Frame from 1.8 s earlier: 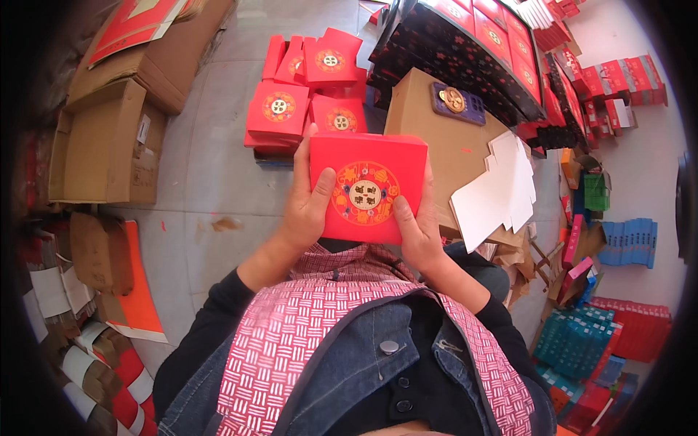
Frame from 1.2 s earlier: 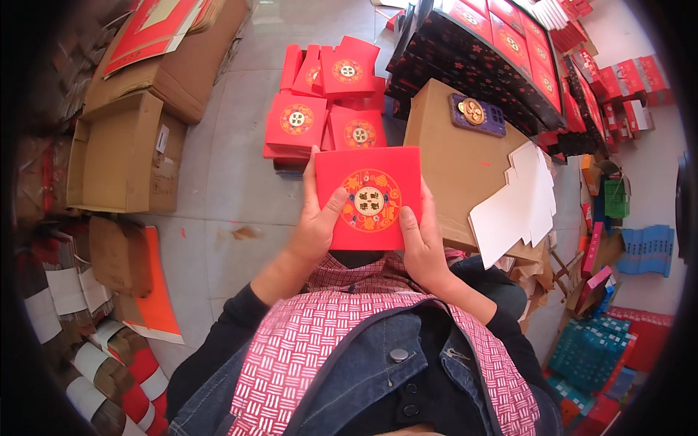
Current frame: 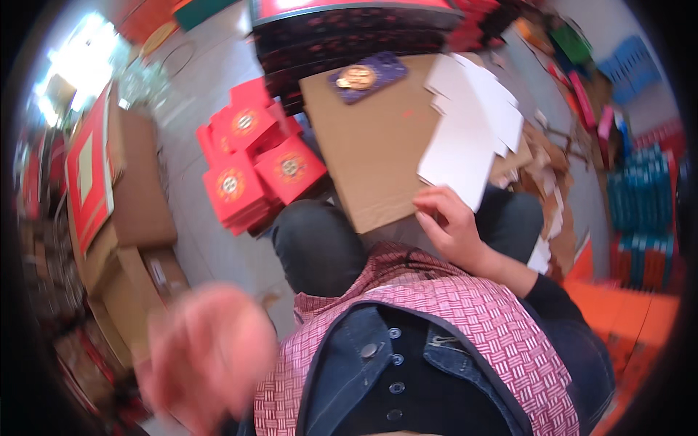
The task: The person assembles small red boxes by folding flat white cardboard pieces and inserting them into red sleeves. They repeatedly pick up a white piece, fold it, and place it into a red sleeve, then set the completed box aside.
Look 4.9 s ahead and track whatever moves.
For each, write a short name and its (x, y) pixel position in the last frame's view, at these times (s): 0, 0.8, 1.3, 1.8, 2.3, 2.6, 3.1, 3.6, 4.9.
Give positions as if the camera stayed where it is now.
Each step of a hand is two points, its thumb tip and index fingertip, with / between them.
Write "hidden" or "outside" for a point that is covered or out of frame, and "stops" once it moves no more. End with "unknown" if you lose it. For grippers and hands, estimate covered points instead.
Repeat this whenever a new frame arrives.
stack of flat white box blanks: (469, 129) (474, 131) (478, 131) (472, 135) (478, 138) (480, 143) (517, 48) (503, 55) (469, 118)
right hand: (423, 218)/(421, 199) (455, 206)/(461, 184) (470, 194)/(475, 181) (479, 196)/(478, 196) (489, 191)/(484, 198) (491, 201)/(481, 194) (519, 137)/(520, 115) (510, 129)/(511, 105) (467, 191)/(469, 189)

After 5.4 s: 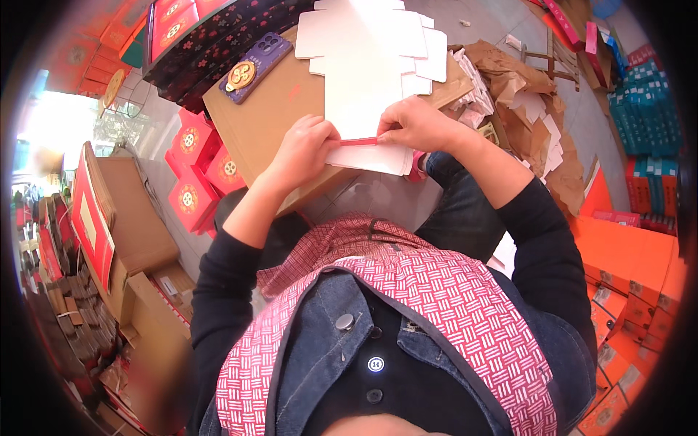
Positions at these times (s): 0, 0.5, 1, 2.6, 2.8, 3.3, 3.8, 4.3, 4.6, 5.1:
stack of flat white box blanks: (361, 60) (353, 62) (364, 59) (346, 90) (348, 90) (352, 65) (359, 99) (344, 96) (337, 100) (357, 97)
left hand: (334, 143)/(332, 141) (335, 139)/(332, 136) (323, 145)/(330, 113) (334, 143)/(340, 129) (334, 143)/(341, 128) (333, 137)/(336, 127) (335, 140)/(336, 133) (342, 139)/(342, 131) (343, 140)/(341, 131) (337, 136)/(333, 128)
right hand: (384, 140)/(384, 136) (396, 135)/(397, 133) (408, 156)/(411, 152) (406, 135)/(395, 121) (408, 132)/(401, 120) (416, 129)/(403, 117) (379, 57)/(389, 41) (374, 57)/(367, 44) (368, 72)/(366, 71) (369, 46)/(362, 40)

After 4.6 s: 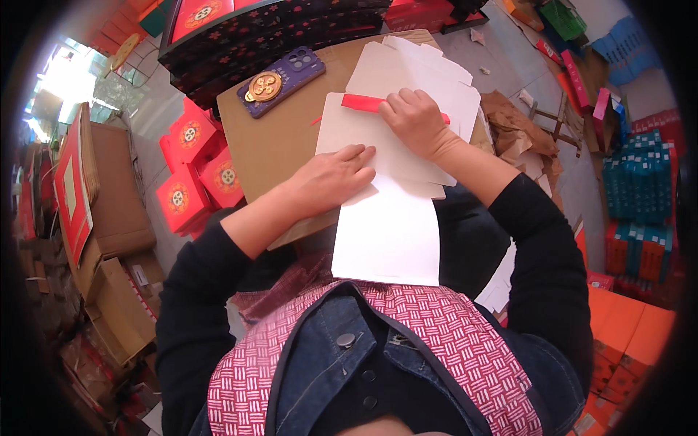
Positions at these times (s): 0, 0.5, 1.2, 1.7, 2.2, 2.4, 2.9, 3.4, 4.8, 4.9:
stack of flat white box blanks: (386, 169) (410, 176) (458, 201) (450, 220) (468, 134) (468, 134) (468, 134) (468, 134) (420, 73) (410, 78)
stack of flat white box blanks: (414, 74) (414, 74) (437, 141) (589, 132) (432, 157) (392, 155) (396, 148) (397, 147) (355, 204) (354, 201)
left hand: (356, 181)/(356, 171) (352, 176)/(349, 167) (359, 102)/(357, 89) (352, 134)/(355, 125) (308, 125)/(326, 81) (307, 189)/(316, 145) (339, 188)/(355, 179) (350, 206)/(361, 195) (312, 296)/(313, 288) (317, 289)/(321, 281)
right hand: (394, 114)/(393, 113) (401, 87)/(396, 78) (412, 203)/(398, 178) (595, 144)/(590, 136) (446, 202)/(443, 173) (394, 215)/(387, 190) (416, 187)/(428, 158) (405, 223)/(403, 215) (492, 142)/(489, 137) (480, 150)/(476, 143)

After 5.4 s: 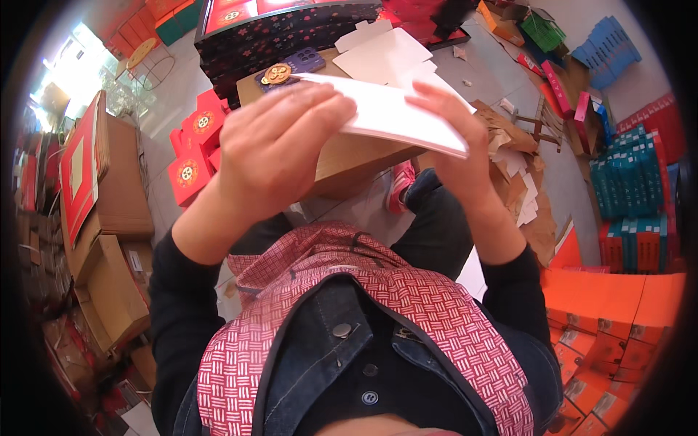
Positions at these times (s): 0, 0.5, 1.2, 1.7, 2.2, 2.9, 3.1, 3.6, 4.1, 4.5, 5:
stack of flat white box blanks: (376, 109) (366, 95) (364, 102) (367, 107) (367, 104) (365, 101) (365, 101) (367, 100) (368, 104) (370, 98) (383, 116)
left hand: (320, 117)/(340, 100) (333, 159)/(342, 149) (327, 166)/(337, 149) (328, 176)/(339, 151) (337, 181)/(339, 171) (336, 181)/(345, 166) (336, 180)/(345, 164) (336, 177)/(336, 169) (339, 165)/(339, 161) (328, 170)/(327, 162) (337, 190)/(343, 181)
right hand: (420, 126)/(418, 93) (408, 140)/(403, 130) (381, 189)/(391, 160) (379, 203)/(390, 165) (373, 189)/(374, 183) (378, 186)/(375, 172) (378, 186)/(374, 171) (379, 181)/(377, 173) (379, 175)/(377, 172) (373, 174)/(373, 171) (403, 151)/(396, 136)

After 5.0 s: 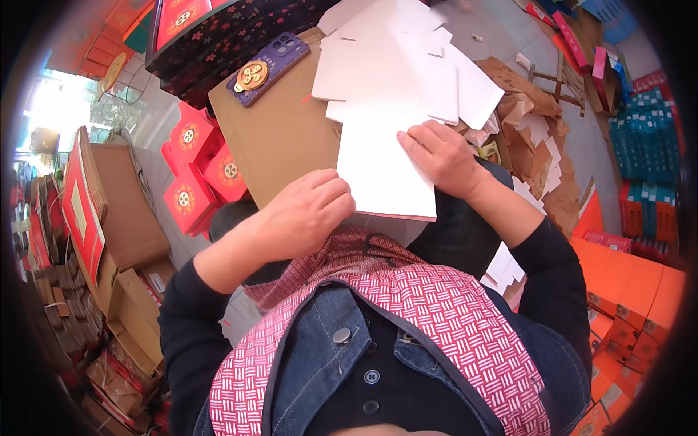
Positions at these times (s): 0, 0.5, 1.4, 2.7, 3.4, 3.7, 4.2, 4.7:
stack of flat white box blanks: (385, 114) (384, 119) (393, 141) (396, 142) (401, 142) (399, 141) (398, 151) (405, 128)
left hand: (340, 218)/(346, 208) (350, 154)/(360, 142) (362, 183)/(371, 168) (366, 161)/(362, 155) (369, 162)/(372, 156) (370, 163)/(366, 157) (370, 164)/(370, 158) (370, 130)/(359, 131)
right hand: (415, 152)/(404, 135) (421, 161)/(411, 145) (428, 164)/(418, 145) (444, 121)/(428, 98) (411, 73)/(412, 64) (412, 72)/(403, 56) (404, 92)/(405, 90) (505, 96)/(509, 84)

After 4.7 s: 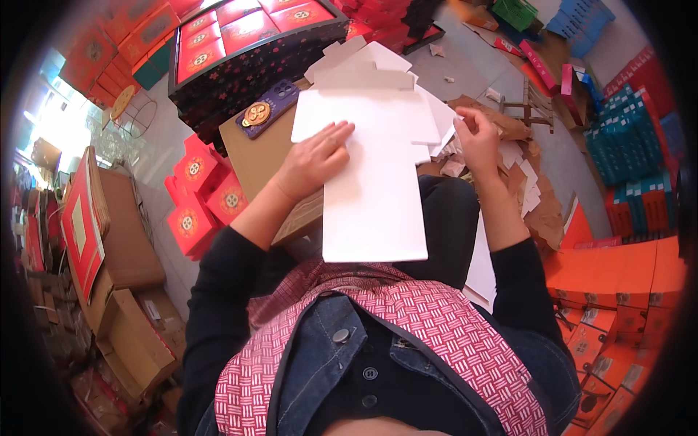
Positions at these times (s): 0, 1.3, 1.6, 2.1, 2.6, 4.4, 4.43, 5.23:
stack of flat white box blanks: (368, 147) (366, 118) (365, 139) (365, 114) (379, 118) (351, 176) stops
single flat white box blank: hidden hidden hidden hidden hidden (357, 109) (353, 115) (373, 136)
left hand: (342, 150)/(334, 151) (317, 179)/(319, 160) (339, 167)/(349, 153) (337, 150)/(340, 143) (345, 128)/(357, 117) (316, 224)/(322, 215) (316, 218)/(323, 209) (317, 180)/(309, 167)
right hand: (453, 119)/(456, 108) (413, 174)/(403, 160) (422, 205)/(408, 180) (391, 148)/(390, 140) (418, 131)/(412, 115) (404, 170)/(408, 164) (412, 172)/(414, 164) (446, 191)/(443, 173)

